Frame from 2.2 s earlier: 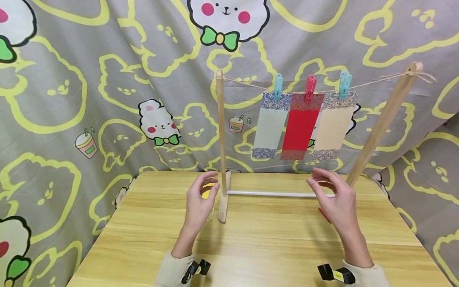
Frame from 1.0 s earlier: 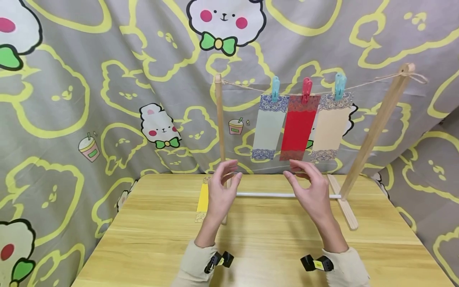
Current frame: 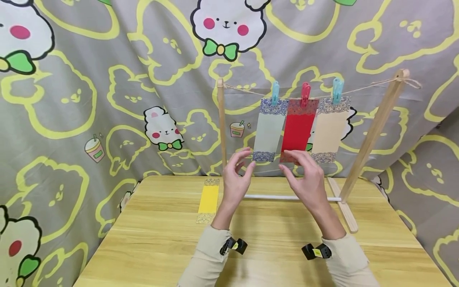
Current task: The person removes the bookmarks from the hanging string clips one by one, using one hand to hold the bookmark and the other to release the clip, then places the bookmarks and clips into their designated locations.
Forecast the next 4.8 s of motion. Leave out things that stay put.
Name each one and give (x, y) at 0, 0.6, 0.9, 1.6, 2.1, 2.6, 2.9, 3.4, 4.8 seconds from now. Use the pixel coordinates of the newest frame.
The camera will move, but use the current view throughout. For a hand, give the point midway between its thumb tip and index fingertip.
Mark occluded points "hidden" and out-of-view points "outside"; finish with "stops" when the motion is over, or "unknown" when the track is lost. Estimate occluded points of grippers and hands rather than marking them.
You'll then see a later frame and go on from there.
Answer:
left hand: (254, 158) (266, 153) (264, 155) (259, 153) (256, 153) stops
right hand: (284, 160) (288, 147) (290, 142) (291, 129) (289, 116) (285, 106) (286, 103) (282, 94) (270, 79)

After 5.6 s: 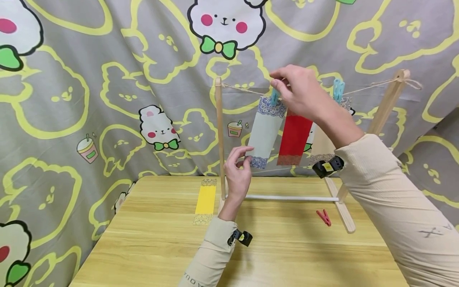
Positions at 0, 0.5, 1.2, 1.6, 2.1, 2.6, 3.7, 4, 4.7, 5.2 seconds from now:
pale green bookmark with blue patterned ends: (265, 134) (265, 133) (264, 133) (264, 133) (261, 133) (257, 135) (247, 141) (244, 142) (238, 146) (235, 148)
light blue clothespin: (275, 94) (274, 94) (275, 93) (274, 93) (278, 85) (281, 81) (287, 92) (288, 98) (291, 114) (296, 124)
left hand: (251, 153) (251, 153) (251, 153) (250, 153) (249, 153) (245, 155) (237, 163) (234, 164) (229, 169) (225, 171)
right hand: (271, 78) (272, 77) (273, 81) (273, 81) (278, 67) (284, 63) (293, 82) (295, 90) (300, 107) (307, 119)

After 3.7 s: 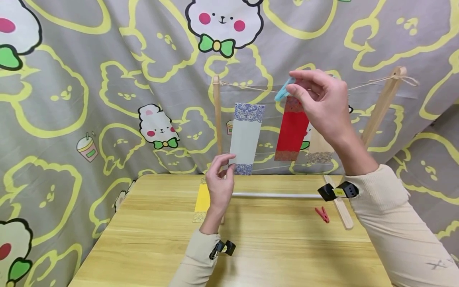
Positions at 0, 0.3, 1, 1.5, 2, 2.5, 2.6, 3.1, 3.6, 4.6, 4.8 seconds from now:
pale green bookmark with blue patterned ends: (245, 140) (242, 140) (236, 145) (233, 146) (222, 149) (214, 153) (213, 153) (209, 154) (207, 155) (195, 154) (194, 153)
light blue clothespin: (284, 90) (285, 96) (288, 112) (293, 122) (303, 134) (305, 145) (306, 147) (310, 155) (310, 162) (315, 166) (318, 166)
left hand: (235, 161) (233, 162) (227, 167) (224, 169) (213, 173) (206, 176) (205, 177) (200, 177) (198, 176) (188, 176) (184, 176)
right hand: (290, 81) (292, 88) (296, 105) (304, 117) (315, 132) (317, 145) (317, 148) (322, 156) (322, 162) (327, 165) (328, 165)

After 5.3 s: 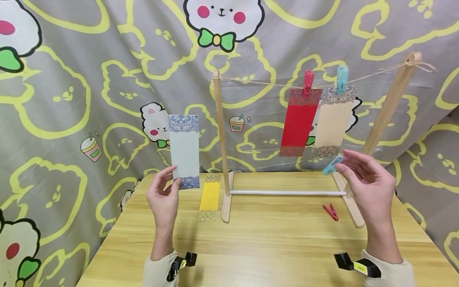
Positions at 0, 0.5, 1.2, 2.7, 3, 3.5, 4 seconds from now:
pale green bookmark with blue patterned ends: (185, 152) (178, 154) (175, 157) (177, 166) (177, 170) (180, 177) (182, 181)
light blue clothespin: (333, 166) (337, 166) (341, 167) (332, 177) (328, 179) (323, 184) (319, 191)
left hand: (176, 174) (170, 175) (166, 177) (169, 182) (169, 185) (172, 189) (173, 193)
right hand: (345, 161) (349, 163) (352, 162) (341, 170) (336, 173) (331, 177) (324, 183)

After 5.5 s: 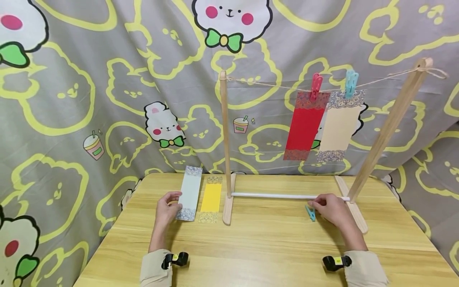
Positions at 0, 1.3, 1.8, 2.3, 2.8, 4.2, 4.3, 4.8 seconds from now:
left hand: (179, 202) (180, 206) (181, 202) (183, 199) (188, 196) (205, 190) (205, 190) (211, 187)
right hand: (313, 206) (316, 205) (318, 202) (320, 198) (321, 193) (327, 182) (328, 181) (334, 178)

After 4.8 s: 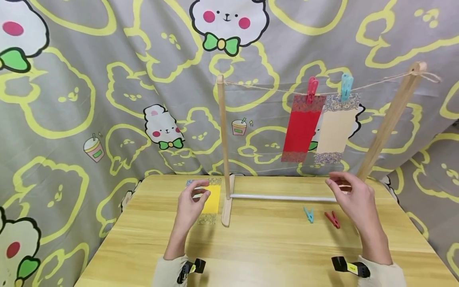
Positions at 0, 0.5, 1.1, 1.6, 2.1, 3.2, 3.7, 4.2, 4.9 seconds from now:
left hand: (210, 189) (218, 187) (229, 184) (241, 177) (255, 172) (269, 166) (275, 165) (279, 164) (281, 163)
right hand: (331, 180) (330, 176) (326, 171) (325, 163) (329, 159) (333, 148) (329, 139) (330, 126) (328, 117)

